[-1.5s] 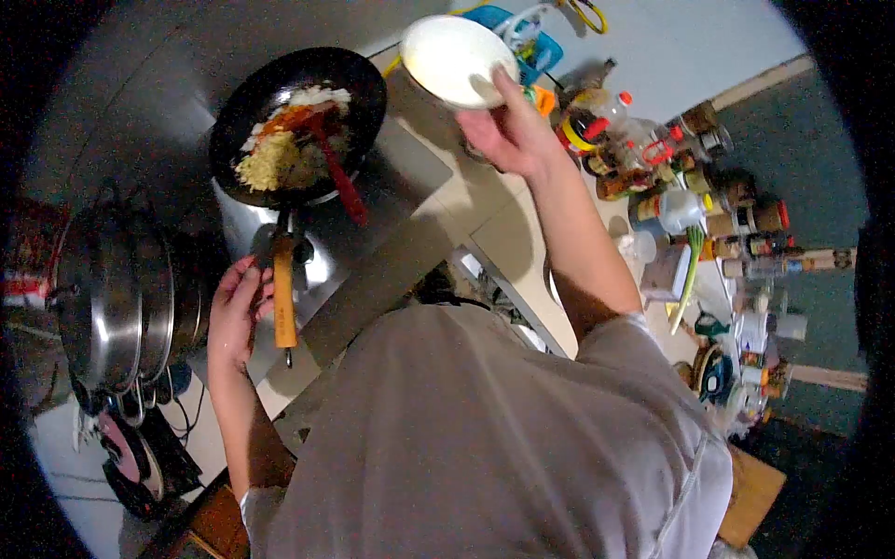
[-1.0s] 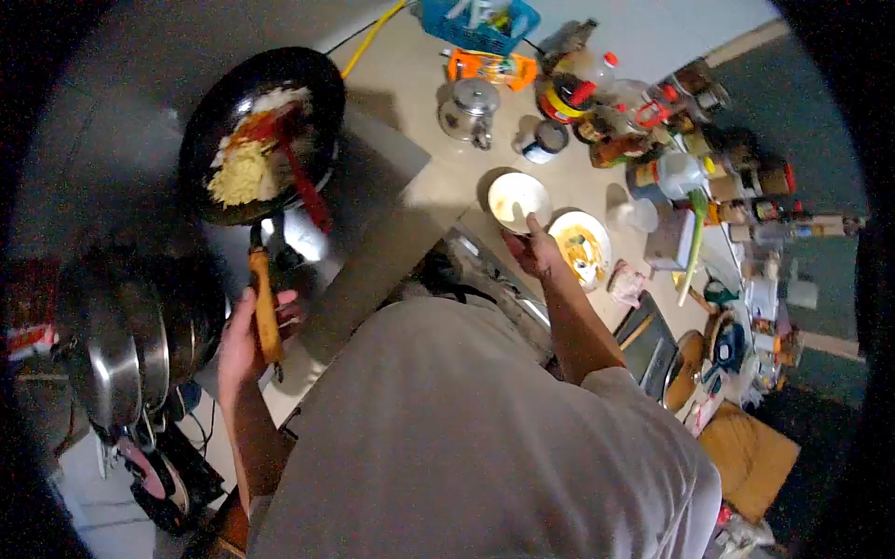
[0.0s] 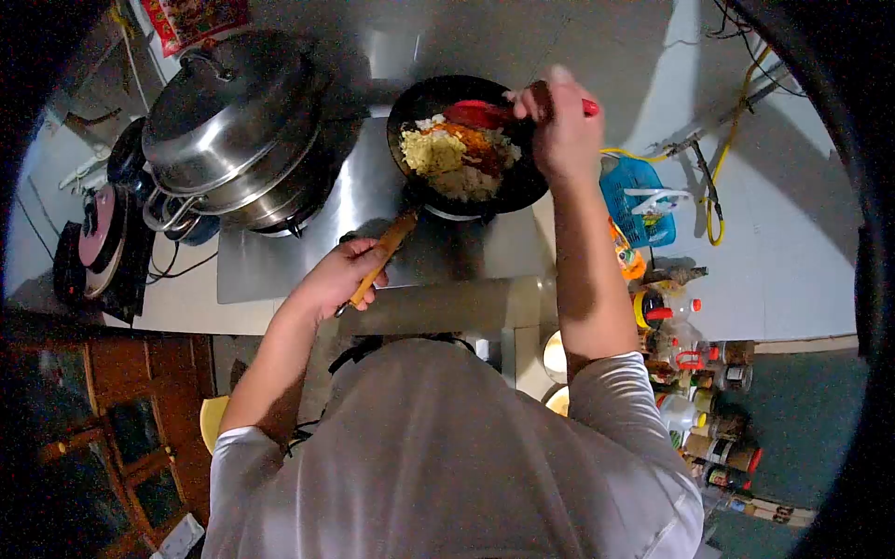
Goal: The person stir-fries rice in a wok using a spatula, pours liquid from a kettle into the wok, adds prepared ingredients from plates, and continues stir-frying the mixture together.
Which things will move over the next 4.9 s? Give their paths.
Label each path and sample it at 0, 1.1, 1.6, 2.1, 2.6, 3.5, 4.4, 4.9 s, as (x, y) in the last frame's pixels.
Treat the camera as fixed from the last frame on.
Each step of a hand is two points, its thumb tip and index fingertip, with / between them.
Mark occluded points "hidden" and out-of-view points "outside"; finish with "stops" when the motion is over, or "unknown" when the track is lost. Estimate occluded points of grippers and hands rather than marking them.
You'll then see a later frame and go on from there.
red spatula: (515, 112) (485, 121) (495, 134) (500, 153) (485, 164) (554, 105) (512, 141) (495, 132)
right hand: (546, 72)/(531, 98) (489, 79)/(489, 96) (496, 91)/(507, 111) (518, 109)/(527, 131) (507, 141)/(508, 164) (610, 59)/(606, 66) (519, 109)/(515, 131) (494, 85)/(503, 108)

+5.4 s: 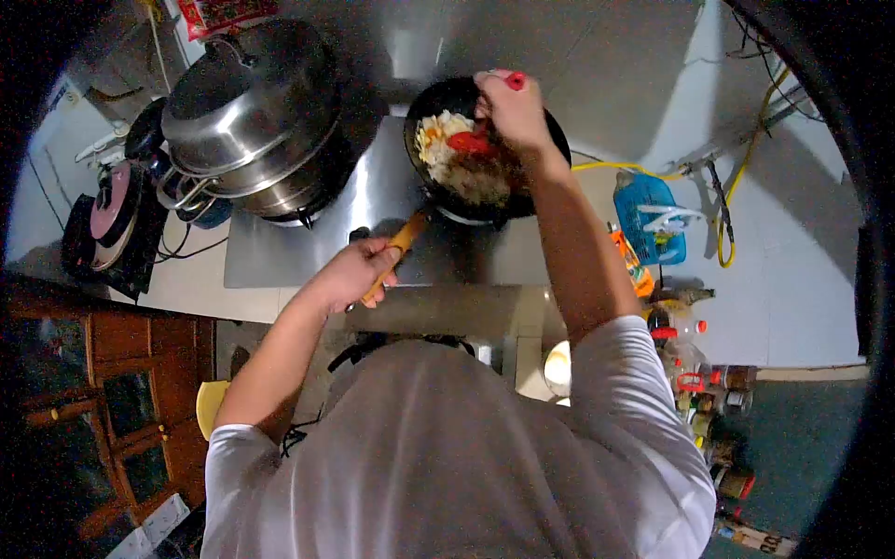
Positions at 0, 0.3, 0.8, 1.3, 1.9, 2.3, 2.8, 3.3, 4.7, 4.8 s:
red spatula: (485, 127) (489, 123) (485, 129) (493, 125) (527, 128) (500, 148) (497, 154) (493, 167) (548, 171) (547, 169)
right hand: (478, 76)/(483, 97) (488, 72)/(492, 88) (485, 85)/(490, 106) (496, 88)/(499, 103) (578, 96)/(576, 106) (506, 128)/(505, 138) (506, 138)/(507, 149) (509, 122)/(514, 141) (628, 163)/(614, 174) (628, 166)/(615, 173)

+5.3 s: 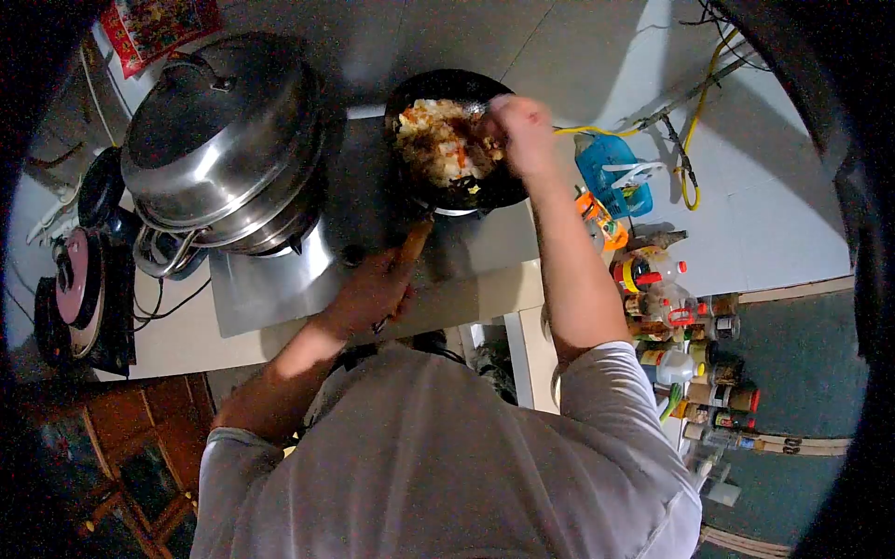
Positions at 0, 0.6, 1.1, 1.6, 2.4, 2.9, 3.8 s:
red spatula: (485, 133) (512, 141) (571, 148) (567, 155) (549, 92) (518, 96) (462, 68)
black wok with wooden handle: (461, 141) (477, 146) (491, 146) (492, 145) (488, 139) (483, 138) (479, 138)
left hand: (416, 256)/(414, 278) (411, 258)/(413, 265) (415, 258)/(407, 258) (420, 264)/(411, 266) stops
right hand: (496, 106)/(490, 118) (517, 120)/(521, 139) (630, 96)/(604, 130) (620, 111)/(595, 139) (611, 44)/(592, 52) (567, 35)/(555, 63) (519, 4)/(508, 22)

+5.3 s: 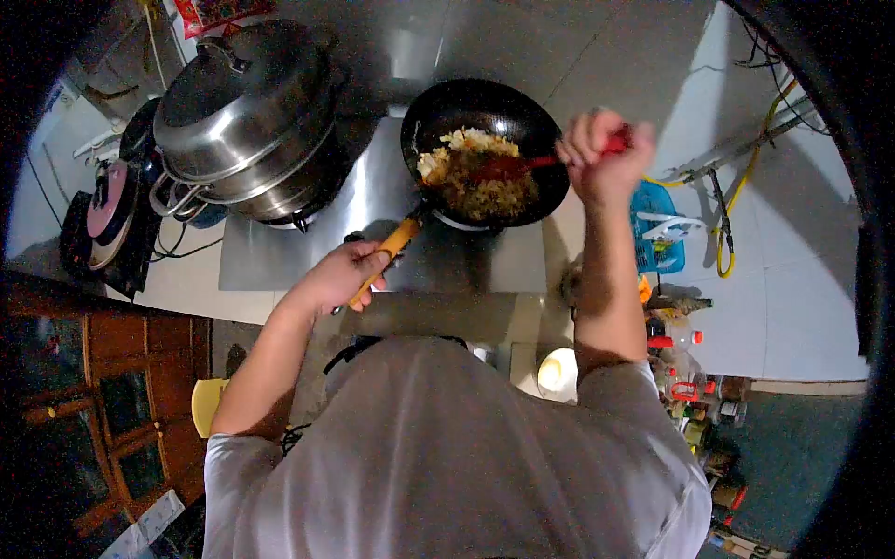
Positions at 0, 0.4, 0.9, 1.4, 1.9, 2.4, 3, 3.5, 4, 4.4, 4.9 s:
red spatula: (538, 162) (537, 129) (511, 151) (585, 133) (513, 140) (531, 165) (494, 164) (497, 164) (537, 150) (539, 146) (551, 138)
right hand: (636, 116)/(602, 149) (597, 88)/(571, 111) (559, 89)/(540, 120) (658, 81)/(635, 86) (572, 86)/(549, 124) (611, 135)/(573, 167) (550, 109)/(532, 141) (561, 109)/(533, 143) (651, 102)/(609, 145) (634, 106)/(601, 125) (628, 109)/(606, 113)

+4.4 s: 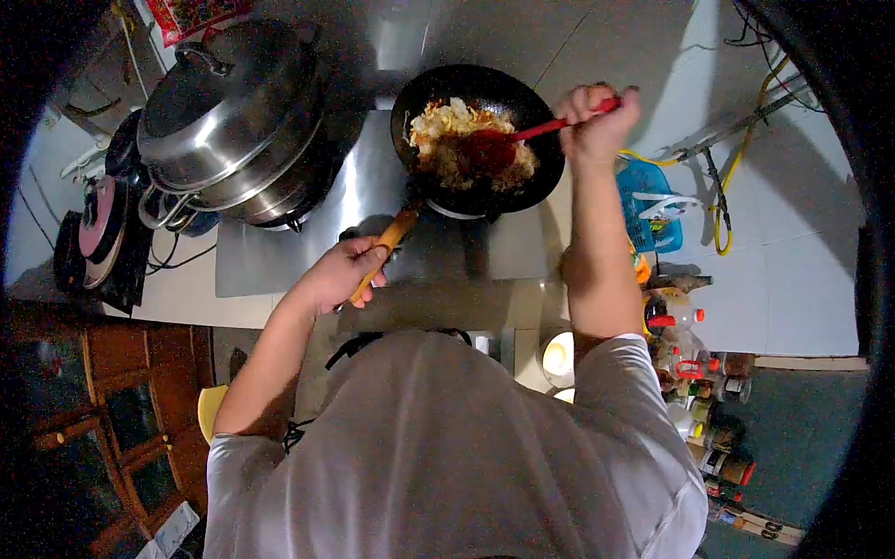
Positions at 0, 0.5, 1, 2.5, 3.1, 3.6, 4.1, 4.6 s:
red spatula: (534, 131) (544, 122) (501, 126) (500, 89) (505, 147) (518, 164) (521, 152) (524, 145)
left hand: (385, 248)/(388, 248) (383, 250)/(388, 249) (385, 254)/(389, 254) (386, 256)/(384, 256) (383, 261)/(382, 263) (382, 259)/(382, 262) (382, 257)/(384, 256) (384, 267)/(385, 268)
right hand: (630, 87)/(597, 107) (621, 90)/(599, 94) (539, 87)/(530, 119) (531, 35)/(530, 63) (556, 104)/(544, 135) (588, 127)/(567, 163) (587, 105)/(573, 146) (562, 85)/(565, 122)

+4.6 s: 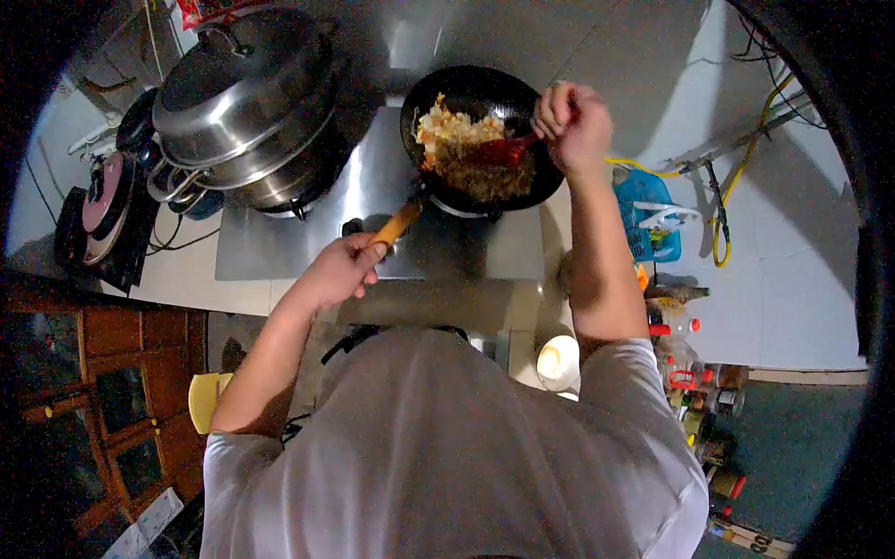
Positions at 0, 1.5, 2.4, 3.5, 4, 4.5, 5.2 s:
red spatula: (529, 141) (594, 125) (486, 138) (535, 148) (538, 157) (546, 159) (546, 121)
right hand: (568, 86)/(569, 121) (645, 79)/(643, 83) (496, 105)/(498, 132) (595, 114)/(570, 141) (599, 126)/(571, 147) (588, 109)/(588, 139) (606, 93)/(602, 89)

